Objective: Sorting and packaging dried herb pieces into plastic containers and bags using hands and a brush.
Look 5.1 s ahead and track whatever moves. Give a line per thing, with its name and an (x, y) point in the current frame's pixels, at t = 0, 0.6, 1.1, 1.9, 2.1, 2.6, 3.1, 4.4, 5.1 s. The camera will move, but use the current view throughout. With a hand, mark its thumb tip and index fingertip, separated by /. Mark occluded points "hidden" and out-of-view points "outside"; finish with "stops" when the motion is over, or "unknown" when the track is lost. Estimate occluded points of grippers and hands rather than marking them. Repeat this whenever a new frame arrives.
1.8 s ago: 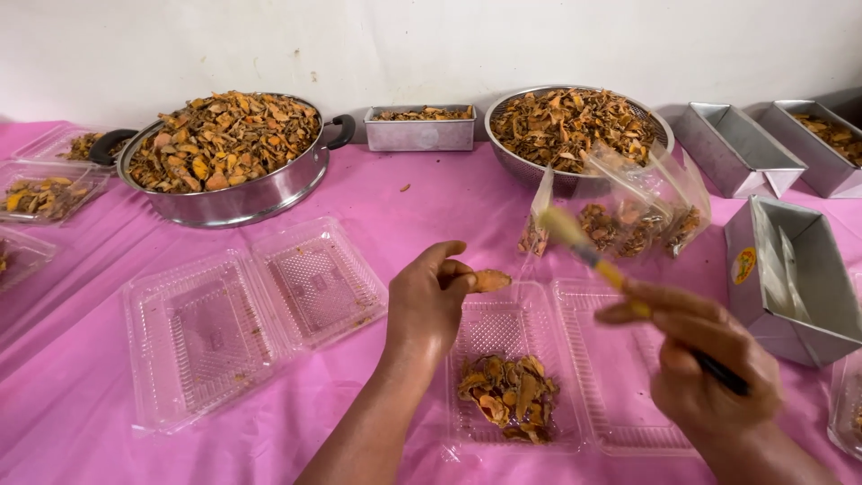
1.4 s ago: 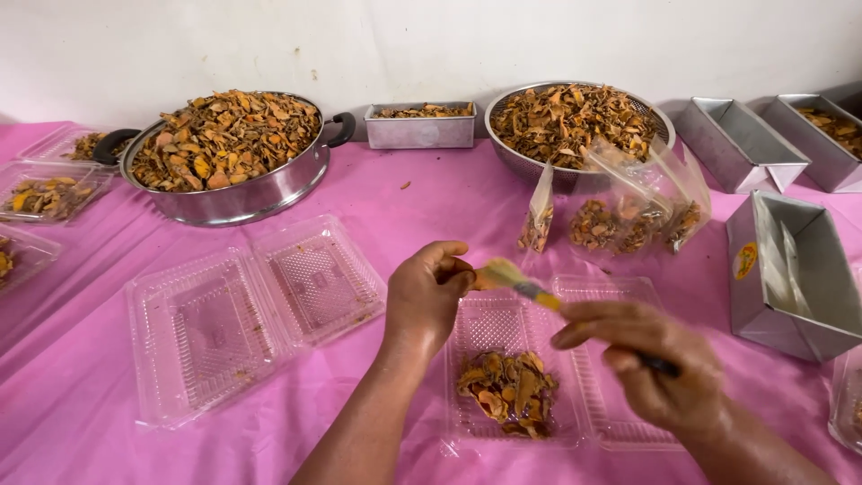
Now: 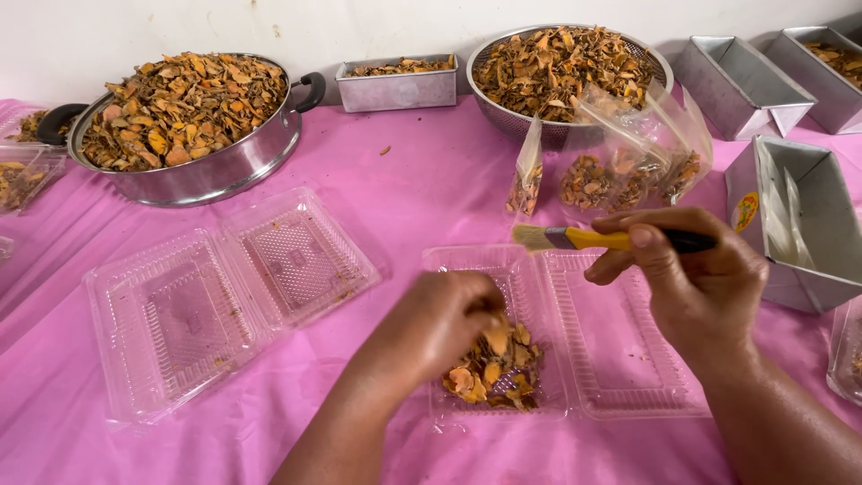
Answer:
yellow and black paintbrush: (609, 240) (567, 267) (570, 274) (599, 263) (595, 242) (602, 245) (601, 250) (609, 251) (587, 274)
long tan herb slice: (496, 335) (472, 264) (552, 288) (477, 256) (478, 250) (469, 272) (460, 294) stops
left hand: (497, 321)/(508, 326) (468, 251)/(469, 236) (525, 291)/(532, 271) (476, 257)/(470, 224) (471, 250)/(463, 223) (473, 315)/(505, 299) (504, 387)/(511, 377) (494, 390)/(537, 372) (481, 270)/(477, 253)
right hand: (633, 234)/(622, 228) (605, 281)/(592, 259) (548, 290)/(547, 265) (601, 282)/(591, 271) (597, 259)/(587, 249) (602, 256)/(595, 246) (601, 257)/(595, 247) (608, 255)/(601, 245) (617, 282)/(597, 268)

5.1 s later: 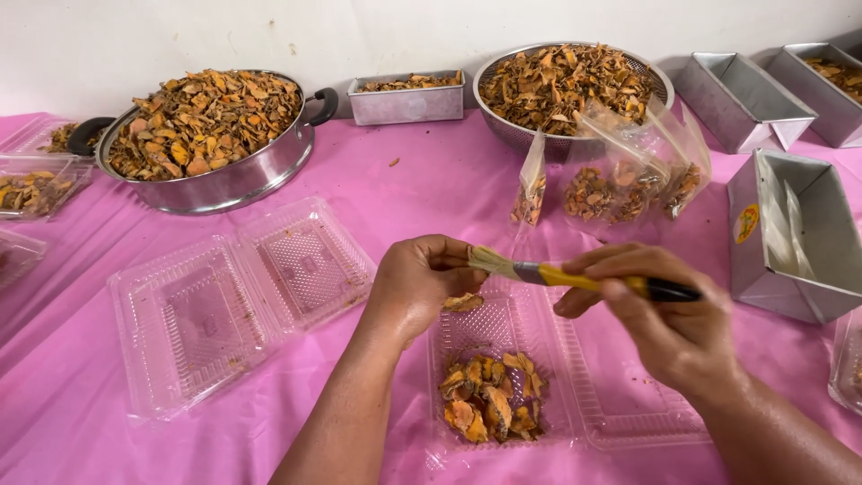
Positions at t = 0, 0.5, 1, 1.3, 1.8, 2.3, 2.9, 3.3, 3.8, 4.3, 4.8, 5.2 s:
yellow and black paintbrush: (582, 279) (626, 263) (630, 253) (635, 253) (642, 259) (647, 238) (565, 270) (582, 265) (598, 258) (601, 263) (602, 244) (566, 266)
thin brown herb piece: (471, 263) (477, 258) (474, 300) (470, 295) hidden hidden hidden hidden hidden hidden hidden hidden
small bright orange herb piece: hidden hidden hidden hidden (500, 275) (497, 272) (492, 284) (499, 295) stops
broad orange-brown herb slice: hidden hidden hidden hidden hidden hidden hidden hidden hidden (462, 294) (479, 274) (479, 290)
left hand: (484, 276)/(480, 259) (475, 268)/(472, 253) (463, 310)/(489, 294) (502, 369)/(512, 373) (495, 282)/(502, 284) (497, 277)/(493, 292) (484, 317)/(496, 316) (477, 380)/(490, 389) (455, 363)/(494, 373) (469, 316)/(488, 285) (479, 275)/(478, 247) (478, 305)/(491, 279)
right hand: (610, 286)/(592, 273) (656, 238)/(639, 245) (651, 231)/(642, 241) (652, 232)/(645, 241) (671, 256)/(652, 255) (673, 230)/(660, 227) (557, 268)/(555, 267) (583, 264)/(575, 257) (608, 249)/(598, 244) (641, 246)/(618, 248) (617, 235)/(608, 230) (564, 259)/(559, 256)

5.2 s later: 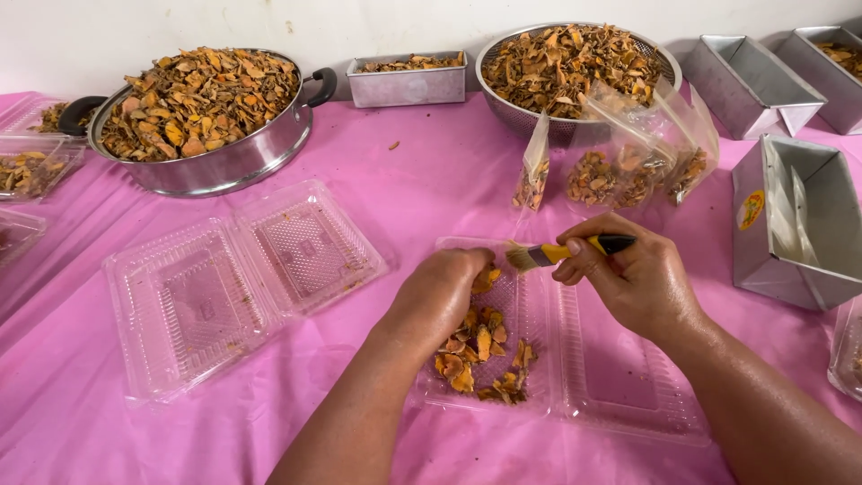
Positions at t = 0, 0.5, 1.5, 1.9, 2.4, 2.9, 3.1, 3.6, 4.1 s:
yellow and black paintbrush: (568, 251) (572, 248) (574, 250) (588, 244) (604, 244) (602, 247) (577, 252) (581, 227) (592, 231)
left hand: (479, 290)/(492, 264) (472, 338)/(470, 341) (469, 354)/(490, 366) (473, 331)/(493, 346) (482, 239)/(479, 215) (473, 234)/(471, 215) (474, 250)/(486, 227) (498, 308)/(511, 305) (472, 336)/(497, 346)
right hand: (567, 244)/(562, 240) (568, 240)/(561, 242) (578, 244)/(570, 240) (594, 237)/(581, 232) (653, 234)/(631, 233) (609, 227)/(593, 234) (579, 243)/(574, 241) (588, 232)/(576, 221) (603, 229)/(588, 220)

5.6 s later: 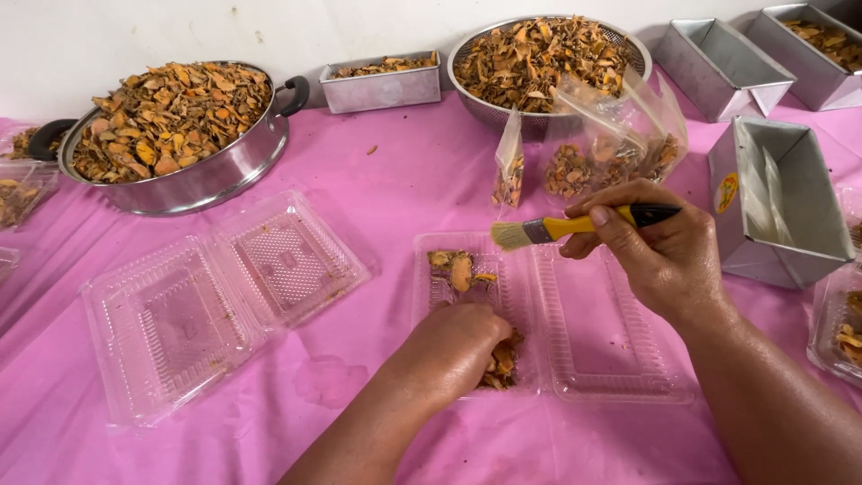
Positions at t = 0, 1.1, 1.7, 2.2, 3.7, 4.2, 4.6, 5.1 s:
yellow and black paintbrush: (583, 224) (604, 201) (598, 214) (597, 213) (593, 222) (581, 243) (572, 236) (589, 220)
curled orange herb piece: hidden (478, 250) (495, 290) stops
small dried herb chip: hidden hidden hidden hidden hidden (460, 271) (457, 245) (472, 266)
left hand: (470, 354)/(481, 363) (481, 264)/(476, 266) (461, 346)/(475, 349) (436, 338)/(459, 354) (456, 352)/(470, 353) (459, 275)/(468, 270) (464, 246)/(459, 245) (477, 310)/(493, 304)
right hand: (596, 212)/(586, 212) (631, 195)/(617, 193) (614, 198)/(604, 197) (617, 198)/(608, 199) (601, 213)/(594, 211) (606, 251)/(588, 239) (602, 234)/(587, 225) (599, 213)/(597, 210)

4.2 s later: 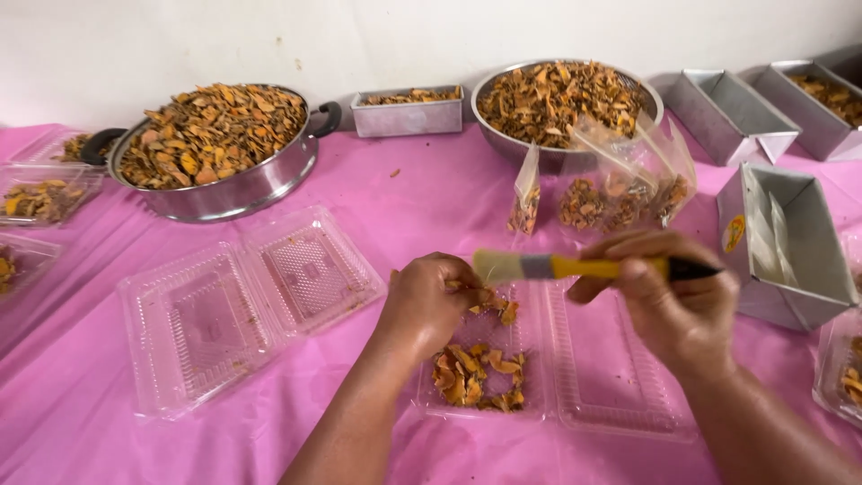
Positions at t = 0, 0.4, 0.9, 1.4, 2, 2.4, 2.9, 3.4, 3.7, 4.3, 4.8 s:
yellow and black paintbrush: (597, 268) (587, 261) (604, 249) (606, 249) (597, 267) (619, 238) (612, 247) (600, 283) (621, 233) (609, 246) (600, 284)
small dried herb chip: (478, 290) (477, 265) (488, 286) hidden hidden hidden hidden hidden hidden hidden hidden
pale orange herb chip: hidden hidden hidden hidden (485, 255) (493, 291) (488, 290) hidden hidden hidden hidden
small yellow herb chip: hidden hidden hidden hidden hidden hidden hidden (480, 255) (498, 273) hidden hidden
left hand: (477, 293)/(486, 289) (484, 266)/(479, 265) (492, 328)/(507, 324) (484, 343)/(497, 351) (485, 256)/(488, 253) (493, 287)/(499, 281) (459, 365)/(472, 345) (486, 257)/(485, 258) (501, 273)/(498, 277) (522, 387)/(510, 372) (480, 287)/(488, 282)
right hand: (620, 276)/(603, 265) (616, 261)/(602, 253) (613, 242)/(611, 240) (619, 242)/(617, 239) (620, 262)/(605, 255) (647, 237)/(638, 230) (631, 242)/(621, 238) (624, 272)/(609, 267) (652, 246)/(636, 231) (631, 240)/(619, 237) (629, 289)/(610, 287)

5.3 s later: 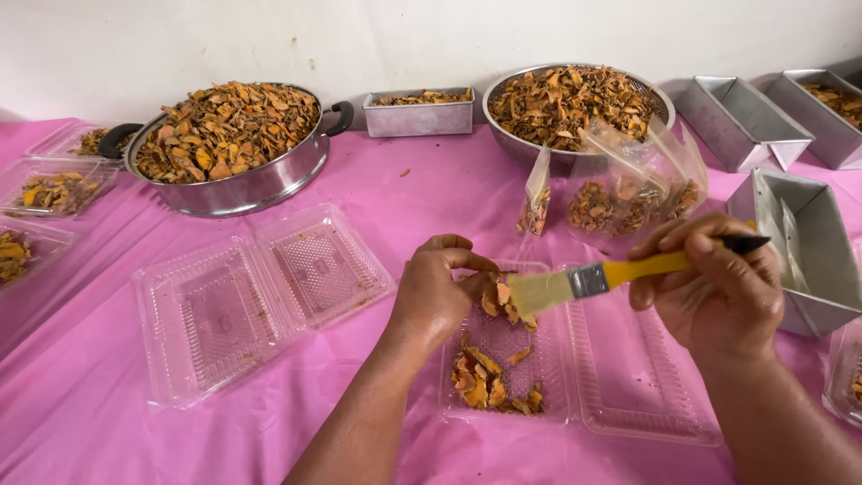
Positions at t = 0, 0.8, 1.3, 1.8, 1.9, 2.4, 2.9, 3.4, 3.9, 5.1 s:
yellow and black paintbrush: (636, 268) (634, 252) (641, 234) (627, 247) (631, 244) (641, 234) (629, 238) (628, 239) (633, 237) (623, 244)
narrow orange herb piece: hidden hidden (515, 269) (688, 466) (688, 466) (701, 465) hidden hidden hidden hidden
left hand: (495, 278)/(497, 271) (492, 358)/(508, 348) (508, 272)/(510, 273) (503, 286)/(512, 275) (507, 292)/(518, 278) (680, 484)/(667, 478) outside/(696, 483) (717, 480)/(717, 480) (569, 341)/(574, 338) (498, 376)/(520, 390)
right hand: (687, 251)/(662, 251) (670, 239)/(650, 237) (670, 233)/(655, 227) (648, 228)/(640, 236) (649, 224)/(643, 233) (651, 216)/(650, 225) (640, 223)/(634, 228) (640, 227)/(632, 230) (644, 222)/(632, 227) (632, 233)/(623, 235)

